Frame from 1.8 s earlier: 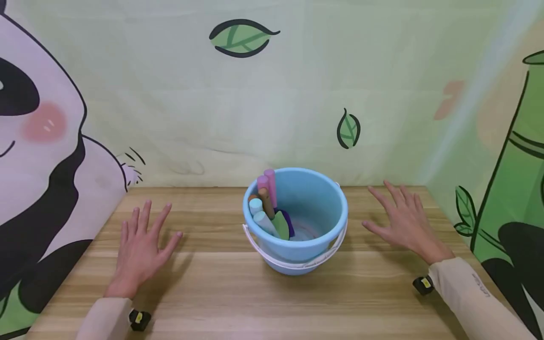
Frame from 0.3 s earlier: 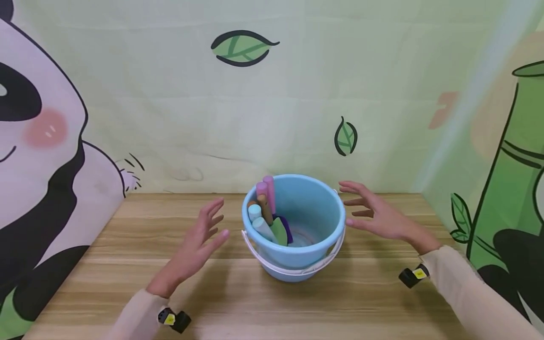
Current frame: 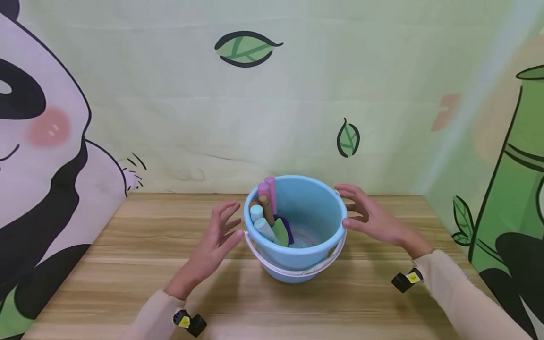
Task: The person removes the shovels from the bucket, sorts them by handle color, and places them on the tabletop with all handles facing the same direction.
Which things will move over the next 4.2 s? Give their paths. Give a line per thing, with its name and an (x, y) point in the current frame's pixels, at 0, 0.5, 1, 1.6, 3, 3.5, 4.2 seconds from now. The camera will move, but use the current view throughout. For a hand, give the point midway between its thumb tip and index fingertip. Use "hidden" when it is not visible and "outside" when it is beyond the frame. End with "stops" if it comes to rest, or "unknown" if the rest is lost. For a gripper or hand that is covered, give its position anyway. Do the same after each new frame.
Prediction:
light blue plastic bucket: (295, 229) (295, 228) (295, 229) (295, 229) (257, 227) (238, 226) (213, 224)
blue shovel with pale handle: (269, 234) (269, 234) (269, 234) (269, 234) (231, 233) (212, 233) (187, 231)
left hand: (240, 213) (253, 213) (252, 213) unknown
right hand: (329, 202) (329, 204) (329, 204) (329, 204) (292, 199) (274, 197) (251, 194)

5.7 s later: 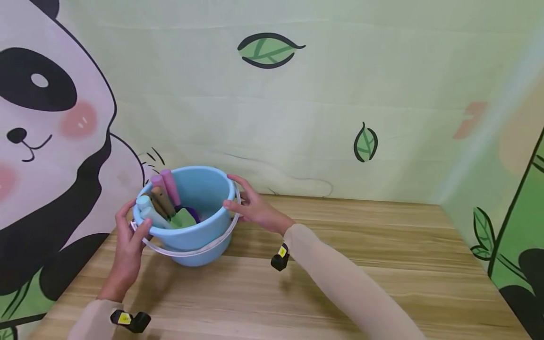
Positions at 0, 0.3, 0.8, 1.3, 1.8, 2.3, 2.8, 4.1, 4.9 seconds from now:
right hand: (228, 187) (225, 185) (225, 185) (224, 185) (221, 182) (212, 177) (199, 176) (157, 206) (150, 215)

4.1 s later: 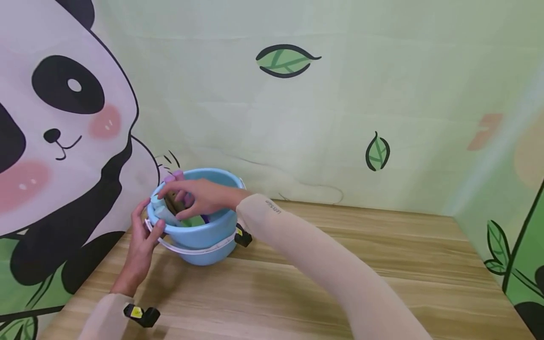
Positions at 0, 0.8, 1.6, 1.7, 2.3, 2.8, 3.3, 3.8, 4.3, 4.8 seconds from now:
blue shovel with pale handle: (172, 220) (169, 218) (174, 215) (179, 215) (199, 208) (205, 199) (204, 184) (213, 166) (244, 154) (277, 164)
right hand: (174, 206) (167, 214) (169, 207) (172, 203) (187, 184) (194, 171) (197, 154) (208, 134) (238, 125) (274, 135)

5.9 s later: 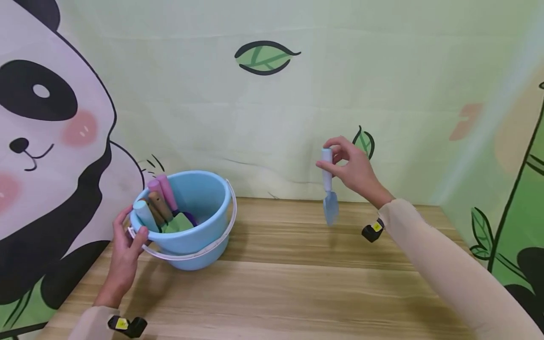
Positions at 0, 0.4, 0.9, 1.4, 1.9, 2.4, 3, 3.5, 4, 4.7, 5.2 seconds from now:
blue shovel with pale handle: (329, 189) (357, 204) (380, 222) (387, 232) (400, 237) (402, 237) (403, 240) (404, 241) (406, 243) (407, 244) (408, 247)
right hand: (314, 158) (339, 170) (361, 183) (367, 193) (378, 197) (382, 198) (381, 201) (383, 204) (384, 206) (385, 209) (384, 212)

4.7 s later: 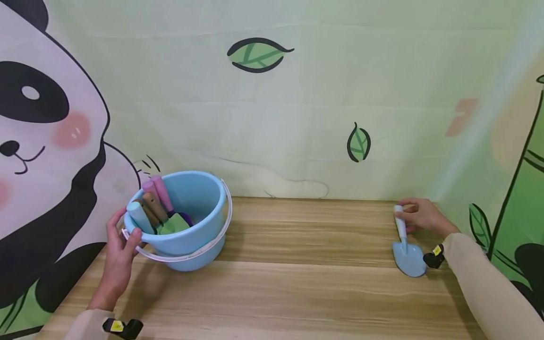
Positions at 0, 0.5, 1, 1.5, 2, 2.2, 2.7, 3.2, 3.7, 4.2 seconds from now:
blue shovel with pale handle: (405, 242) (405, 245) (406, 246) (405, 246) (404, 251) (405, 258) stops
right hand: (383, 207) (382, 210) (382, 212) (381, 212) (384, 211) (385, 209) (380, 196) (371, 186) (367, 181) (362, 178)

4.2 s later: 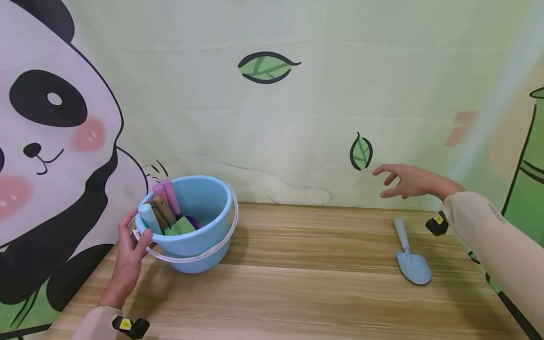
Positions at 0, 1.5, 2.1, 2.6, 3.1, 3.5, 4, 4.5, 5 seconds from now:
right hand: (365, 184) (295, 167) (265, 165) (240, 162) (211, 166) (199, 169) (184, 178) (169, 189) (162, 201)

